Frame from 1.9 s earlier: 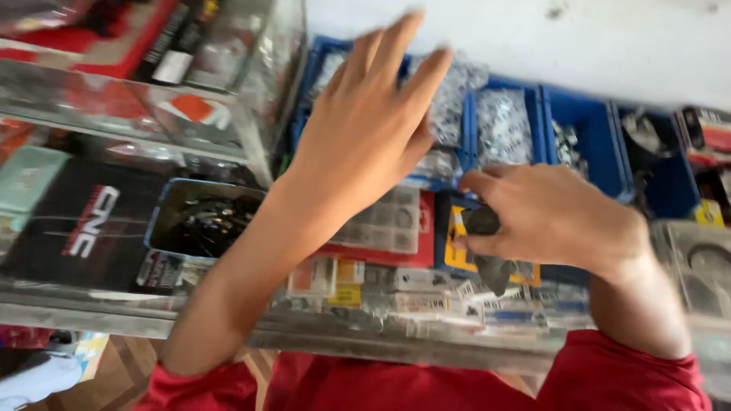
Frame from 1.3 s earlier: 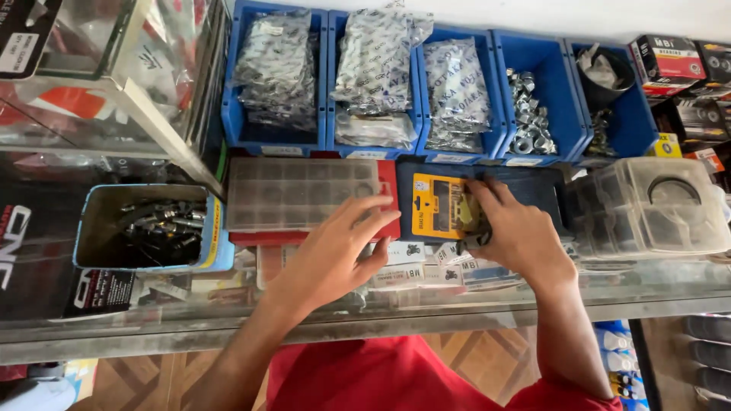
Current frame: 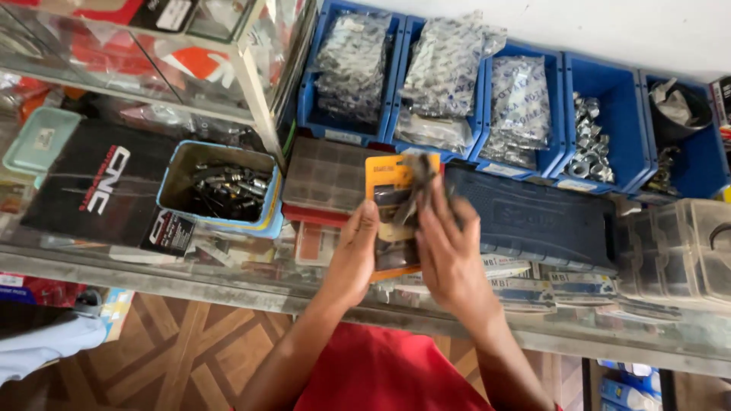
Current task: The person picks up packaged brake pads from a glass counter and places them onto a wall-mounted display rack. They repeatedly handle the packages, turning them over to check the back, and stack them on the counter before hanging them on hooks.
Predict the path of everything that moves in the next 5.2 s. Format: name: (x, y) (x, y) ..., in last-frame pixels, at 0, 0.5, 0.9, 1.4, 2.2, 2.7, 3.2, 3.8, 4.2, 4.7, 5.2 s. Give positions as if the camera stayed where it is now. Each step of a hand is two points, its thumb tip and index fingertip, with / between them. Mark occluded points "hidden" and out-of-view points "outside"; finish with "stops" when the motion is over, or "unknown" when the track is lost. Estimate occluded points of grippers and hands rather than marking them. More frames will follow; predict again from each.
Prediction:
orange brake pad package: (396, 215) (409, 191) (402, 181) (396, 195) (381, 149) (369, 135) (367, 128) (389, 165) (368, 143) (395, 166) (386, 168)
dark gray rag: (425, 188) (409, 174) (397, 157) (385, 144) (371, 169) (424, 190) (426, 182) (412, 133) (375, 193) (437, 214) (394, 240)
left hand: (368, 210)/(395, 203) (363, 169)/(406, 174) (394, 198)/(415, 183) (369, 168)/(395, 149) (317, 122)/(351, 109) (335, 132)/(332, 109) (329, 144)/(332, 112) (365, 166)/(372, 133) (306, 147)/(356, 135) (353, 167)/(353, 114) (361, 183)/(395, 170)
right hand: (419, 232)/(414, 198) (372, 260)/(391, 178) (402, 244)/(398, 153) (382, 213)/(376, 120) (347, 225)/(348, 191) (430, 242)/(420, 205) (437, 213)/(433, 188) (434, 132)/(420, 105) (345, 235)/(332, 202) (431, 189)/(429, 145) (404, 228)/(405, 164)

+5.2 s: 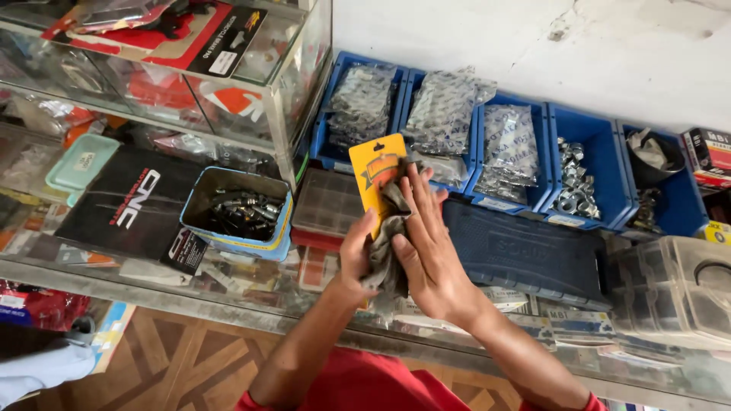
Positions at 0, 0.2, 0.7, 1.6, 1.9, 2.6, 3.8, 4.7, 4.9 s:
orange brake pad package: (384, 194) (372, 194) (394, 200) outside hidden hidden outside outside outside
dark gray rag: (389, 245) (384, 257) (377, 221) (656, 80) hidden hidden outside outside outside
left hand: (361, 204)/(392, 194) (341, 203)/(394, 156) (336, 193)/(412, 155) outside unknown
right hand: (399, 236)/(400, 181) (392, 265)/(383, 218) (363, 252)/(370, 178) (568, 69)/outside unknown

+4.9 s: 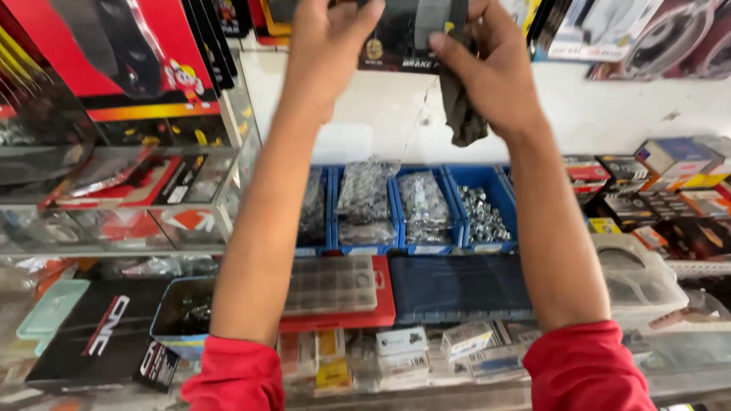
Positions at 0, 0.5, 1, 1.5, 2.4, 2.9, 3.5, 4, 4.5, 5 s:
dark gray rag: (461, 105) (476, 131) (457, 233) (470, 305) (504, 283) stops
black brake pad package: (411, 25) (403, 65) (405, 210) (435, 293) (432, 291) (432, 291) (432, 291) (432, 291) hidden hidden
black brake pad package: hidden hidden hidden hidden outside outside outside (433, 184) (430, 303) (432, 301)
left hand: (380, 10)/outside (362, 47)/(363, 17) (408, 260)/(394, 221) (403, 330)/(379, 300) outside outside (366, 5)/outside (430, 228)/(400, 181) (402, 350)/(395, 293) (398, 309)/(403, 308)
right hand: (438, 47)/(447, 22) (465, 78)/(472, 31) (445, 252)/(445, 188) (467, 340)/(445, 278) (425, 56)/outside (421, 45)/outside (489, 20)/outside (449, 265)/(463, 146) (465, 346)/(432, 284) (455, 342)/(424, 285)

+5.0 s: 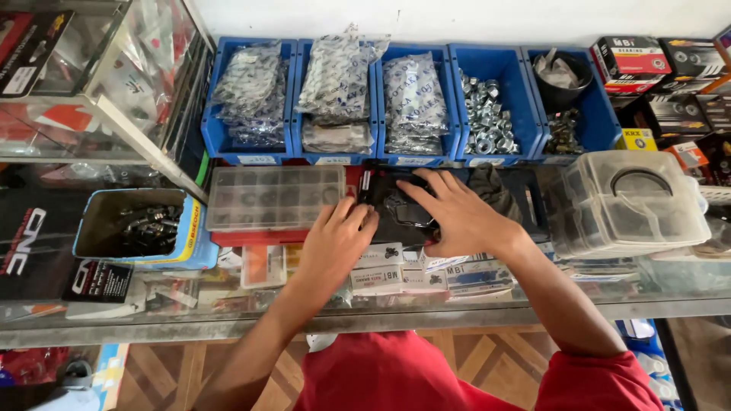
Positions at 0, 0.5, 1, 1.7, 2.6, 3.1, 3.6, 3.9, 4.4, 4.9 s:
black brake pad package: (409, 208) (415, 202) (439, 230) (439, 230) (439, 230) hidden hidden hidden hidden hidden
black brake pad package: hidden hidden outside outside outside (435, 219) (427, 218) (437, 232) stops
left hand: (367, 214)/(372, 214) (368, 239)/(367, 211) outside outside (378, 32)/outside (388, 261)/(370, 180) (392, 259)/(381, 228) (387, 25)/outside outside outside
right hand: (431, 252)/(403, 186) (434, 242)/(409, 183) outside unknown

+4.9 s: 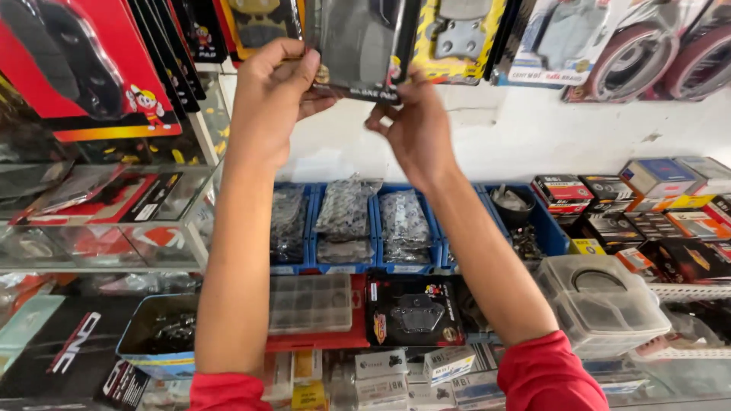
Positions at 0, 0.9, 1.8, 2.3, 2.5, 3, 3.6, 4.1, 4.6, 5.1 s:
black brake pad package: (361, 40) (390, 265) (403, 308) (403, 308) (403, 308) (403, 308) (403, 308) hidden hidden hidden
black brake pad package: hidden hidden (362, 55) (359, 30) (354, 37) (363, 11) (370, 108) (404, 305) (406, 315) (410, 324)
left hand: (315, 60)/(317, 57) (376, 285)/(369, 261) (340, 129)/(322, 105) (331, 75)/(349, 80) (323, 72)/(334, 76) (318, 55)/(328, 31) (296, 82)/(304, 61) (376, 321)/(366, 293) (371, 323)/(357, 317) (349, 108)/(346, 99)
right hand: (404, 92)/(394, 68) (427, 315)/(403, 228) (381, 160)/(372, 127) (389, 62)/(374, 81) (387, 62)/(376, 69) (415, 92)/(397, 73) (451, 85)/(435, 74) (444, 358)/(420, 276) (441, 368)/(423, 298) (394, 115)/(388, 98)

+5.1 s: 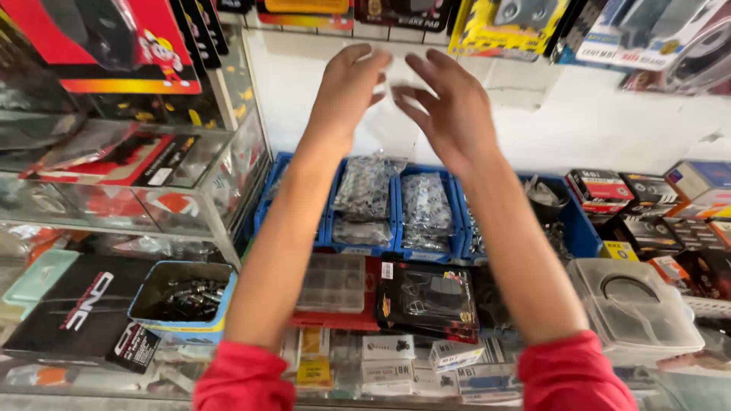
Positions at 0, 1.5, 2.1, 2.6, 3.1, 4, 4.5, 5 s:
black brake pad package: (402, 10) outside (421, 247) (430, 300) (433, 313) stops
black brake pad package: hidden hidden hidden hidden (404, 38) (414, 23) (443, 44) (408, 162)
left hand: (383, 57)/(378, 49) (391, 26)/outside (386, 274)/(372, 233) (399, 309)/(371, 284) (385, 87)/(383, 74) (347, 45)/(369, 31) (357, 40)/(358, 9) (327, 182)/(311, 133)
right hand: (435, 68)/(427, 51) (492, 67)/(497, 65) (470, 232)/(462, 210) (460, 282)/(465, 257) (420, 54)/(410, 52) (435, 47)/(438, 34) (446, 99)/(465, 58) (493, 154)/(508, 157)

